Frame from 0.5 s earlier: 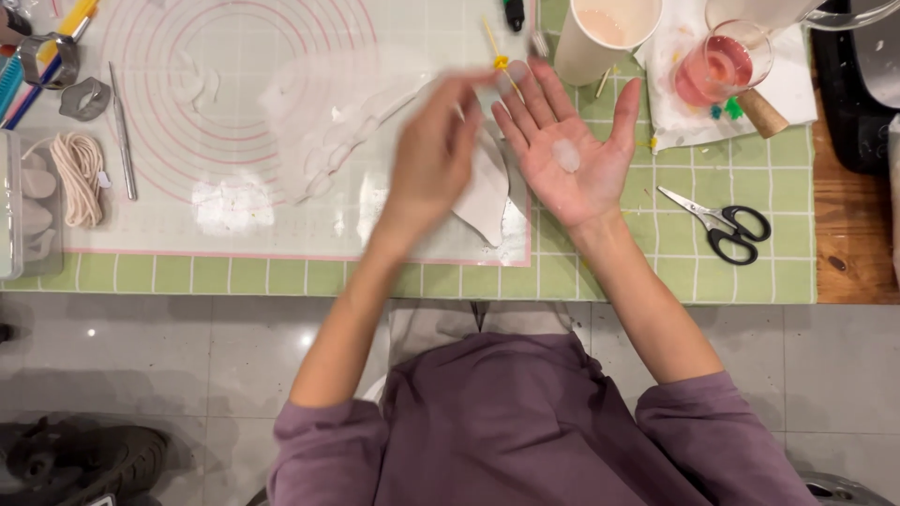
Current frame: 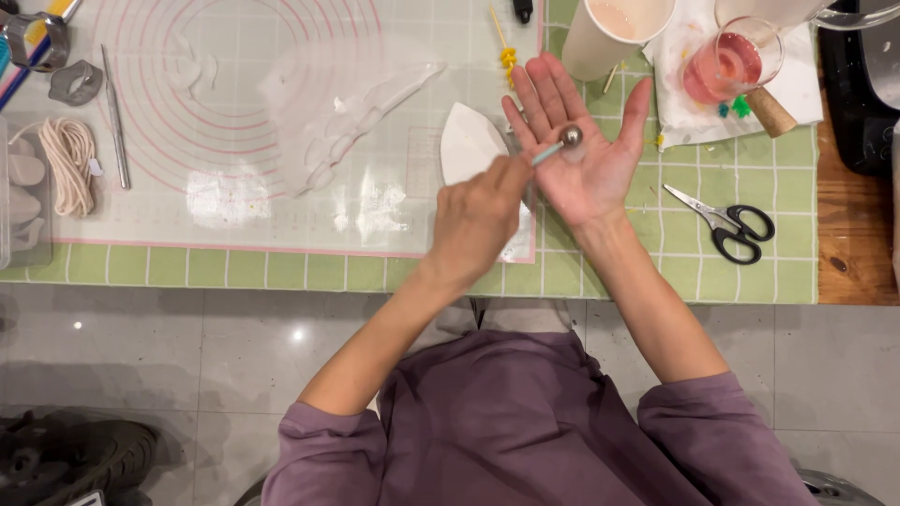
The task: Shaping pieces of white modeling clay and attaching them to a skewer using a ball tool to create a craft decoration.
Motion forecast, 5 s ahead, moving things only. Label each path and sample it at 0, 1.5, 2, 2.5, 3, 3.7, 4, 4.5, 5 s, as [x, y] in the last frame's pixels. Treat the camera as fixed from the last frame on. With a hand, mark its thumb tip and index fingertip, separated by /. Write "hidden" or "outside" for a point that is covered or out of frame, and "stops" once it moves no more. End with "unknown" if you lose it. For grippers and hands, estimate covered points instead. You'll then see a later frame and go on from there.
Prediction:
light blue ball tool with metal tips: [536, 160] [487, 151] [480, 155] [481, 151] [479, 150] [477, 95] [477, 71] [476, 28] [476, 28]
small white clay petal: [571, 149] [525, 118] [522, 121] [521, 115] [522, 114] [526, 110] [528, 108] [517, 115] [510, 126]
left hand: [521, 184]/[527, 168] [481, 165]/[483, 152] [479, 166]/[479, 151] [482, 162]/[481, 145] [483, 158]/[479, 140] [460, 35]/[460, 2] [479, 25]/[475, 19] [507, 110]/[500, 112] [500, 117]/[488, 124]
right hand: [659, 84]/[548, 54] [537, 122]/[513, 99] [528, 131]/[511, 108] [533, 126]/[513, 106] [533, 124]/[516, 112] [542, 119]/[529, 106] [544, 117]/[531, 102] [535, 121]/[525, 104] [524, 131]/[512, 119]

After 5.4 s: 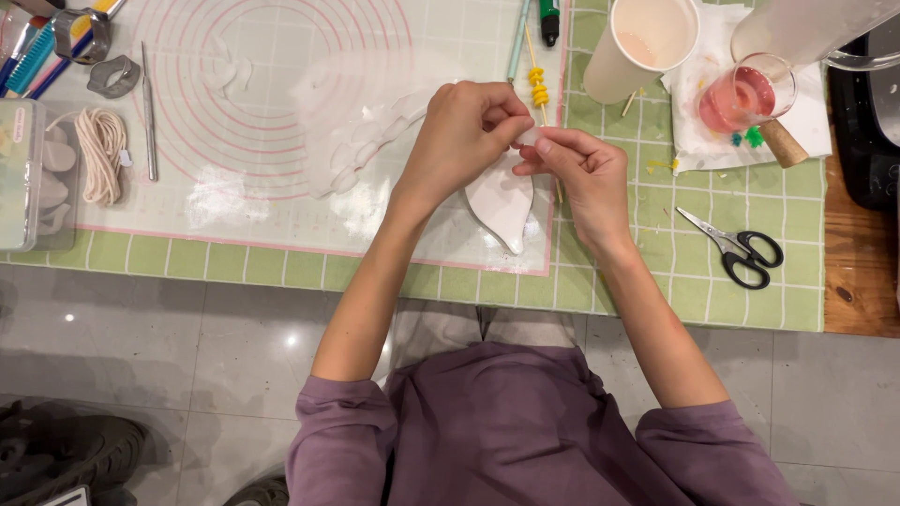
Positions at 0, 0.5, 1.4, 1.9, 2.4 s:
left hand: [527, 123]/[525, 123] [522, 155]/[536, 139] [514, 138]/[520, 132] [515, 141]/[524, 134] [512, 120]/[524, 127]
right hand: [545, 145]/[535, 134] [553, 146]/[537, 143] [533, 157]/[544, 139] [529, 161]/[549, 125] [540, 151]/[549, 131]

